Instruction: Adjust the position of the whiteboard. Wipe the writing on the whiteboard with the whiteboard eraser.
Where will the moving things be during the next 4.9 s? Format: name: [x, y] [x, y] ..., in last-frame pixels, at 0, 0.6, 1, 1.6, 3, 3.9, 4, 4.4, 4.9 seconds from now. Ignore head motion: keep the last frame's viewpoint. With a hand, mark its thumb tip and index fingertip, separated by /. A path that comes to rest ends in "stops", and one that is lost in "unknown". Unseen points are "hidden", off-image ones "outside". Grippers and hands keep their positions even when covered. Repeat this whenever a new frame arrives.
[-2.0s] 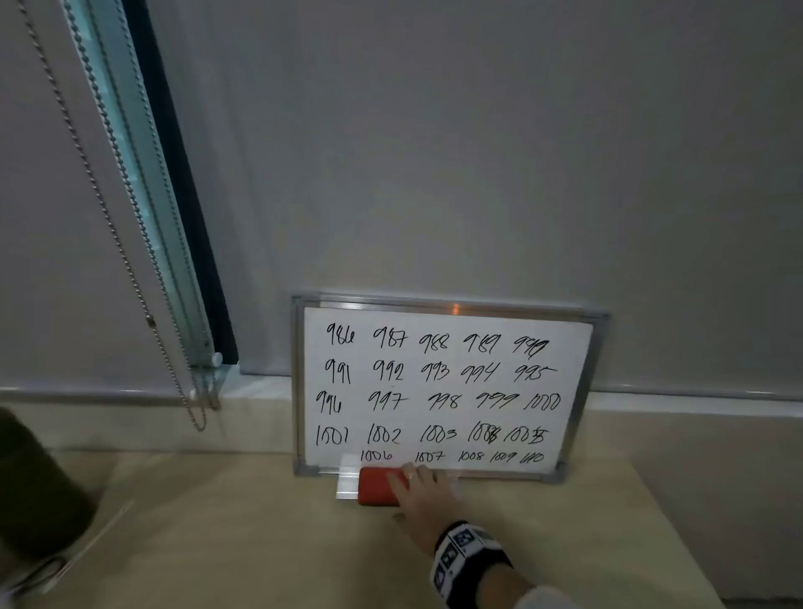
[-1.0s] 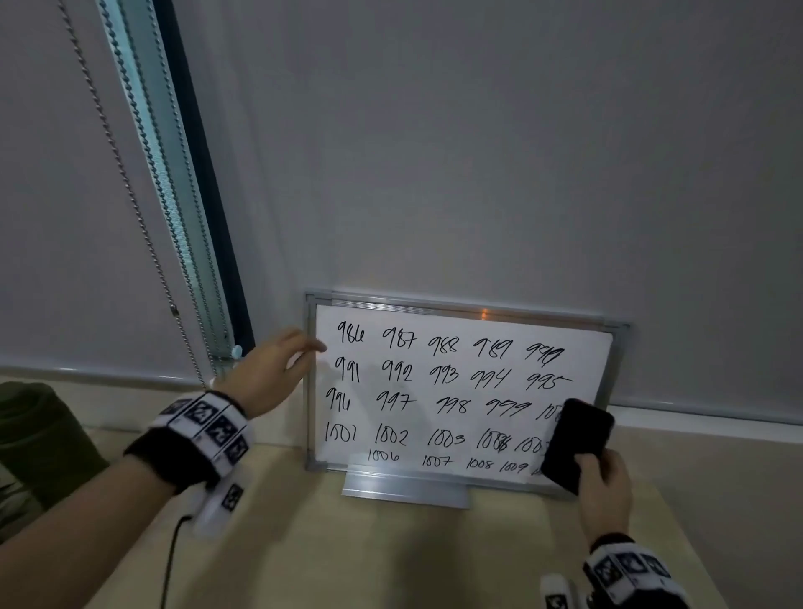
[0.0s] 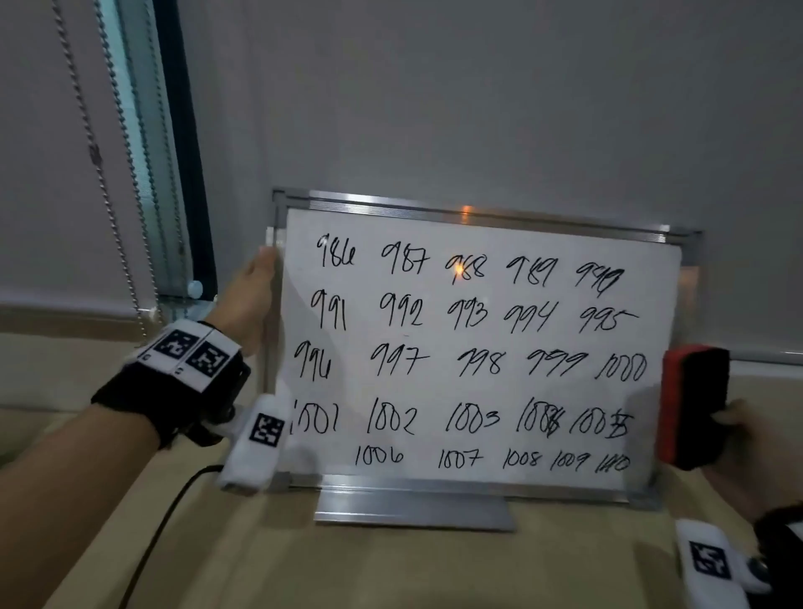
red whiteboard eraser: [694, 407] outside outside [501, 575] [573, 574] [576, 542] [611, 473] [614, 423] [591, 410]
small aluminium-framed whiteboard: [474, 353] [470, 430] [474, 428] [471, 431] [468, 431] [479, 435] stops
left hand: [272, 248]/[299, 271] [194, 108]/[244, 173] [318, 185]/[299, 234] [305, 176]/[315, 226] [295, 172]/[311, 232] [299, 169]/[309, 234] stops
right hand: [713, 415]/[669, 401] outside outside [525, 591]/[455, 553] [595, 606]/[522, 564] [592, 568]/[534, 521] [593, 508]/[591, 428] [572, 459]/[588, 358] [561, 453]/[557, 342]

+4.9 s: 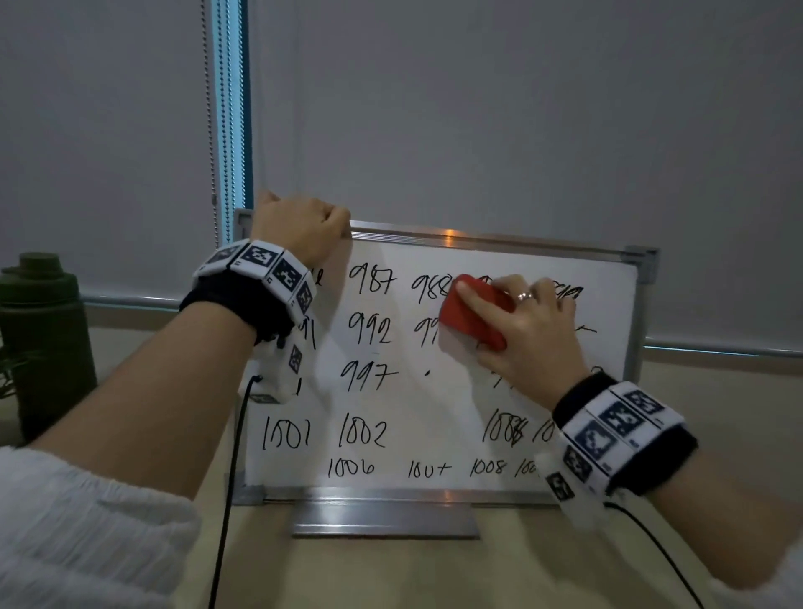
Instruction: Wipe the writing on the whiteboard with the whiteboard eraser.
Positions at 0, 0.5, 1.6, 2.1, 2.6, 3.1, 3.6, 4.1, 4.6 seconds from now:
red whiteboard eraser: [481, 314] [470, 290] [433, 325] [425, 327] [420, 327] [408, 356] [401, 358] [385, 363] [380, 368]
right hand: [468, 336]/[464, 283] [453, 317]/[453, 264] [417, 355]/[419, 291] [411, 354]/[409, 299] [405, 354]/[403, 296] [407, 382]/[382, 329] [405, 388]/[373, 333] [393, 400]/[360, 339] [392, 402]/[351, 346]

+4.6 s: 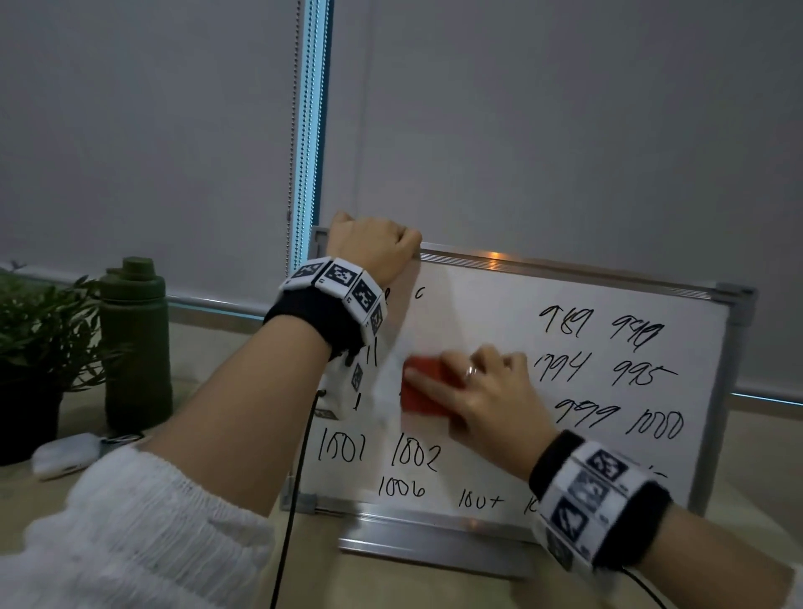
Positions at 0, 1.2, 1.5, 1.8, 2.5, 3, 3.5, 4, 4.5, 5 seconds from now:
red whiteboard eraser: [440, 388] [431, 364] [416, 352] [415, 292] [386, 384] [387, 371] [383, 360] [378, 326] [369, 326] [357, 365]
left hand: [410, 222]/[398, 257] [378, 230]/[358, 250] [367, 221]/[354, 251] [361, 217]/[355, 253] [358, 218]/[349, 250] [361, 216]/[356, 250] [361, 216]/[355, 251] [362, 218]/[355, 252] [361, 217]/[349, 250] [362, 216]/[364, 247]
right hand: [450, 424]/[415, 364] [440, 397]/[409, 339] [418, 385]/[401, 326] [412, 322]/[400, 264] [401, 415]/[359, 365] [398, 407]/[367, 349] [396, 397]/[364, 338] [387, 357]/[361, 303] [381, 356]/[351, 304] [370, 391]/[336, 344]

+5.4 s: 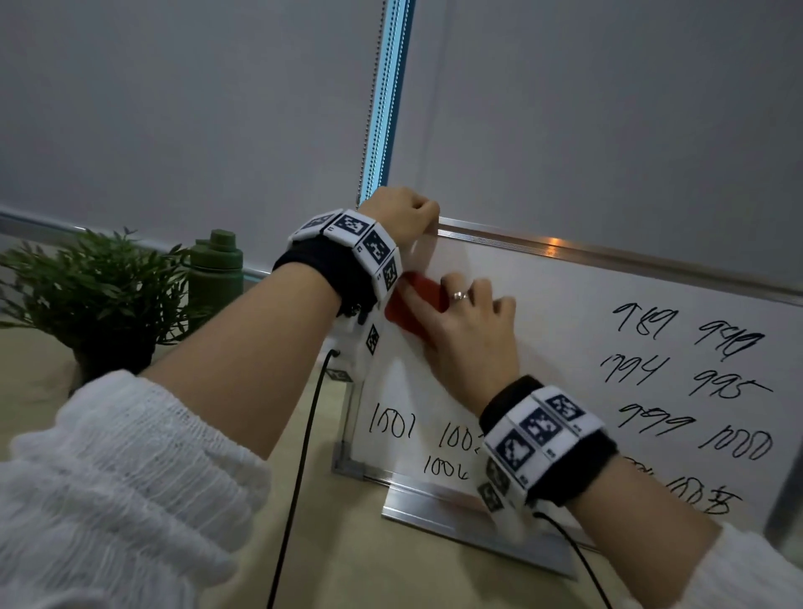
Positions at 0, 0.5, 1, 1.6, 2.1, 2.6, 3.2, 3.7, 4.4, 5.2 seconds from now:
red whiteboard eraser: [423, 309] [436, 313] [411, 375] [421, 361] [483, 333] [508, 335] [556, 299] [599, 323] [589, 384] [626, 373]
small aluminium-framed whiteboard: [572, 377] [573, 377] [573, 375] [572, 384] [572, 385] [561, 381] [561, 383] [558, 382] [553, 390] [547, 390]
left hand: [430, 204]/[422, 234] [433, 202]/[422, 234] [431, 203]/[422, 231] [428, 203]/[417, 229] [429, 203]/[417, 234] [428, 204]/[425, 232] [430, 203]/[432, 227] [434, 205]/[433, 228] [433, 208]/[437, 233] [452, 207]/[427, 234]
right hand: [421, 334]/[412, 284] [447, 339]/[426, 287] [425, 407]/[389, 362] [427, 398]/[411, 341] [477, 372]/[476, 305] [495, 367]/[511, 292] [554, 341]/[566, 267] [595, 353]/[602, 287] [606, 409]/[588, 345] [606, 401]/[645, 329]

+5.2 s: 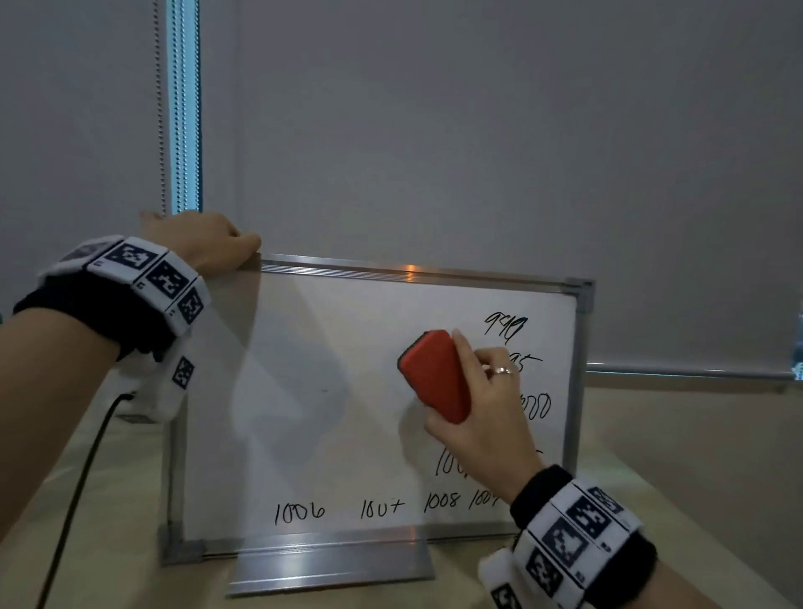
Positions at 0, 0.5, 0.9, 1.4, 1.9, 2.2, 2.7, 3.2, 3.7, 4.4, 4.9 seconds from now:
red whiteboard eraser: [438, 377] [510, 350] [506, 366] [537, 337] [531, 341] [476, 335] [552, 334] [531, 387] [548, 402] [523, 422] [534, 376]
small aluminium-framed whiteboard: [383, 406] [379, 405] [377, 402] [377, 401] [376, 403] [377, 404] [375, 396] [371, 396] [370, 394] stops
left hand: [256, 237]/[233, 269] [429, 253]/[414, 280] [429, 251]/[411, 271] stops
right hand: [424, 407]/[449, 333] [480, 351]/[522, 298] [478, 362]/[518, 314] [506, 331]/[550, 291] [504, 333]/[555, 295] [440, 346]/[482, 291] [525, 352]/[551, 295] [529, 421]/[518, 370] [545, 429]/[534, 385] [516, 464]/[510, 398] [508, 355]/[553, 337]

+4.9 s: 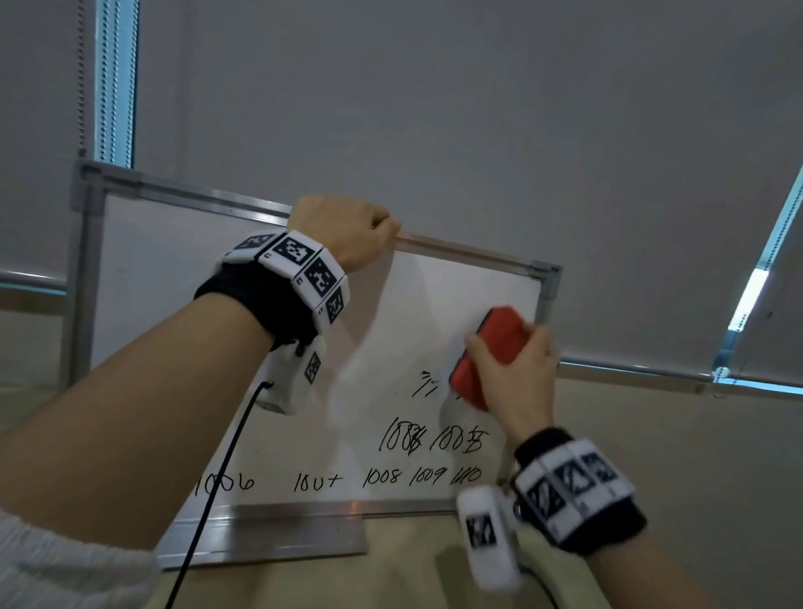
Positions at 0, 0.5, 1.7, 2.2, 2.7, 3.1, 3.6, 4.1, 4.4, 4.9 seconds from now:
red whiteboard eraser: [491, 358] [494, 337] [479, 337] [481, 367] [414, 453] [405, 451] [436, 443] [233, 386] [214, 441] [177, 448]
small aluminium-framed whiteboard: [315, 359] [317, 358] [317, 361] [318, 361] [320, 360] [320, 359] [324, 364] [334, 367] [337, 362] [347, 359]
left hand: [394, 212]/[381, 236] [395, 213]/[384, 232] [394, 214]/[377, 237] [395, 215]/[376, 234] [395, 212]/[378, 231] [393, 209]/[378, 229] [392, 212]/[375, 236] [182, 162]/[160, 193] [174, 162]/[162, 205] [173, 154]/[169, 195]
right hand: [467, 334]/[514, 321] [466, 350]/[499, 300] [471, 371]/[475, 301] [480, 403]/[481, 334] [423, 458]/[384, 432] [416, 462]/[377, 433] [451, 461]/[405, 429] [261, 403]/[202, 391] [254, 451]/[192, 460] [218, 461]/[167, 475]

